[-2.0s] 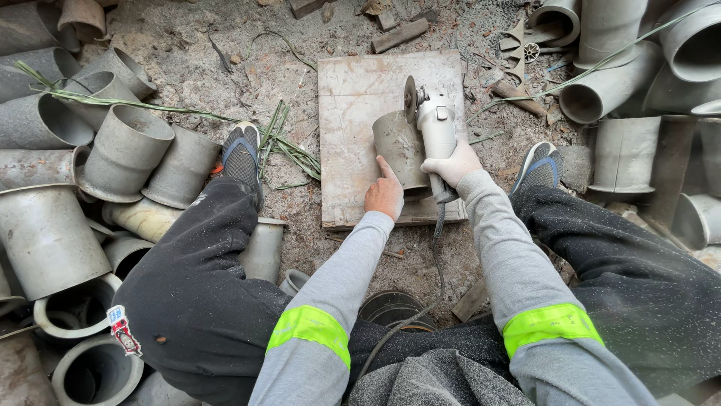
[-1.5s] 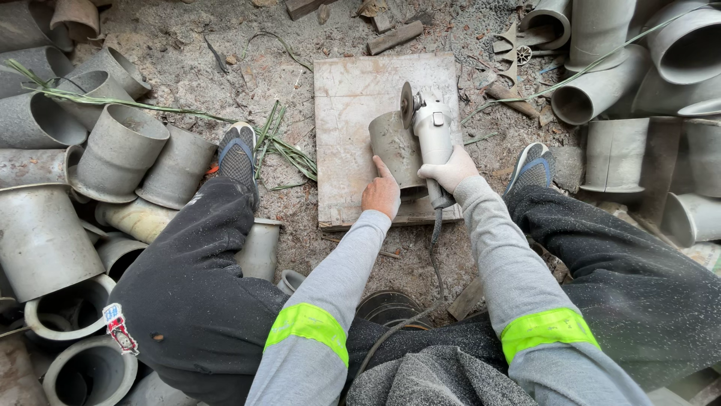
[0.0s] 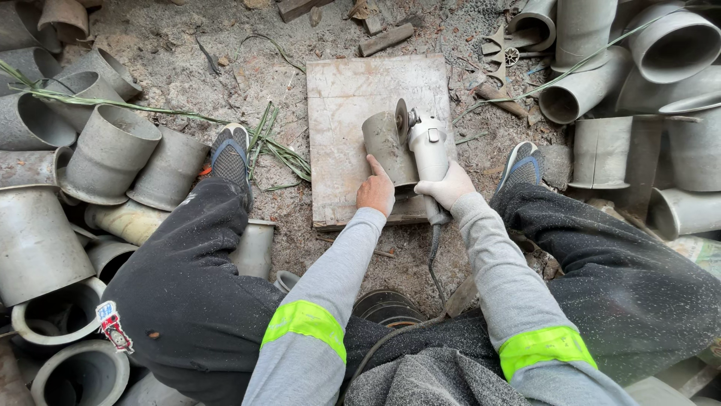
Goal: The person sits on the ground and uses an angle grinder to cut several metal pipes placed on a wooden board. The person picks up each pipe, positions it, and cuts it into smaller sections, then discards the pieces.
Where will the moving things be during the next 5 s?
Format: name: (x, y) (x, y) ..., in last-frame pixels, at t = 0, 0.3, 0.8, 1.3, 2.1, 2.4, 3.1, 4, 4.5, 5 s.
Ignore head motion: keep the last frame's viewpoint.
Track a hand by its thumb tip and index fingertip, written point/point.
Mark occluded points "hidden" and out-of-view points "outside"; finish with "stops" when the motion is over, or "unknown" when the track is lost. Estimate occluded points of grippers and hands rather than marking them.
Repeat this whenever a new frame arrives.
white angle grinder: (429, 153) (431, 158) (431, 164) (434, 168) (437, 177) (437, 181) (441, 192) (448, 195) (474, 174) (475, 176)
short dirty gray flanged pipe: (390, 149) (390, 149) (389, 149) (389, 150) (390, 150) (389, 149) (390, 148) (392, 149) (317, 171) hidden
short gray flanged pipe: (254, 250) (254, 250) (254, 250) (254, 250) (254, 250) (254, 250) (254, 250) (254, 250) (254, 250) (284, 224)
left hand: (381, 182)/(364, 155) (381, 181)/(364, 155) (381, 181)/(363, 155) (381, 180)/(363, 155) (381, 179)/(363, 154) (382, 179)/(363, 154) (382, 177)/(364, 153) (380, 175)/(363, 150) (310, 139)/(316, 133) unknown
right hand: (418, 189)/(435, 168) (420, 194)/(437, 172) (421, 200)/(438, 178) (423, 205)/(439, 183) (425, 216)/(444, 193) (426, 219)/(443, 194) (430, 231)/(449, 207) (436, 232)/(451, 211) (458, 212)/(467, 198) (460, 208)/(469, 197)

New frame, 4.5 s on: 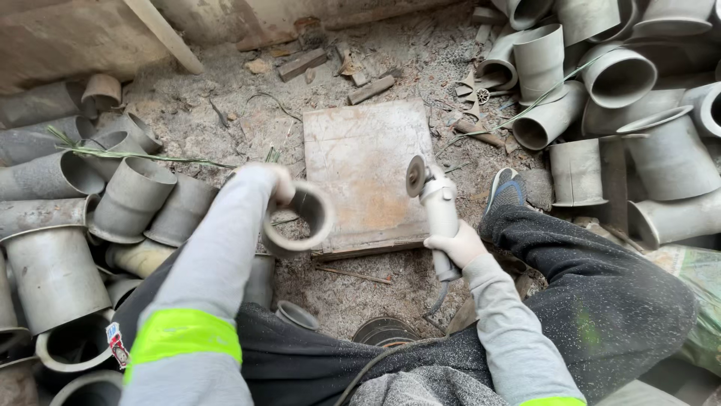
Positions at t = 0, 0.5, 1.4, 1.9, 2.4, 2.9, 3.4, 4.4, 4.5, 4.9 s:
white angle grinder: (439, 208) (441, 209) (441, 201) (446, 200) (438, 200) (405, 177) (396, 165) (388, 162) stops
short gray flanged pipe: (259, 282) (280, 257) (316, 214) (361, 208) (367, 208) (370, 196) (363, 193) stops
right hand: (429, 243)/(438, 230) (430, 239)/(440, 229) (429, 233)/(436, 220) (432, 231)/(442, 220) (423, 232)/(435, 218) (396, 211)/(406, 190) (387, 198)/(401, 179) (380, 193)/(401, 177) stops

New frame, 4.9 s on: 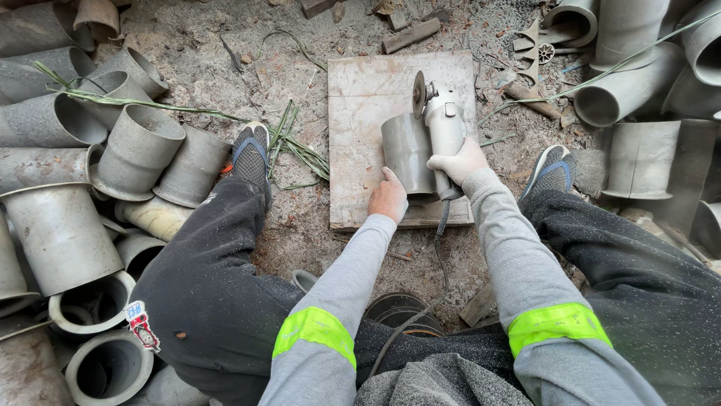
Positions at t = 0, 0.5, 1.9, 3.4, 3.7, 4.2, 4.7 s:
white angle grinder: (444, 127) (444, 132) (446, 150) (449, 174) (450, 178) (451, 186) (454, 196)
right hand: (431, 164)/(455, 145) (431, 168)/(454, 149) (432, 186)/(452, 165) (437, 210)/(459, 186) (438, 215)/(462, 191) (439, 223)/(464, 197) (440, 233)/(462, 208)

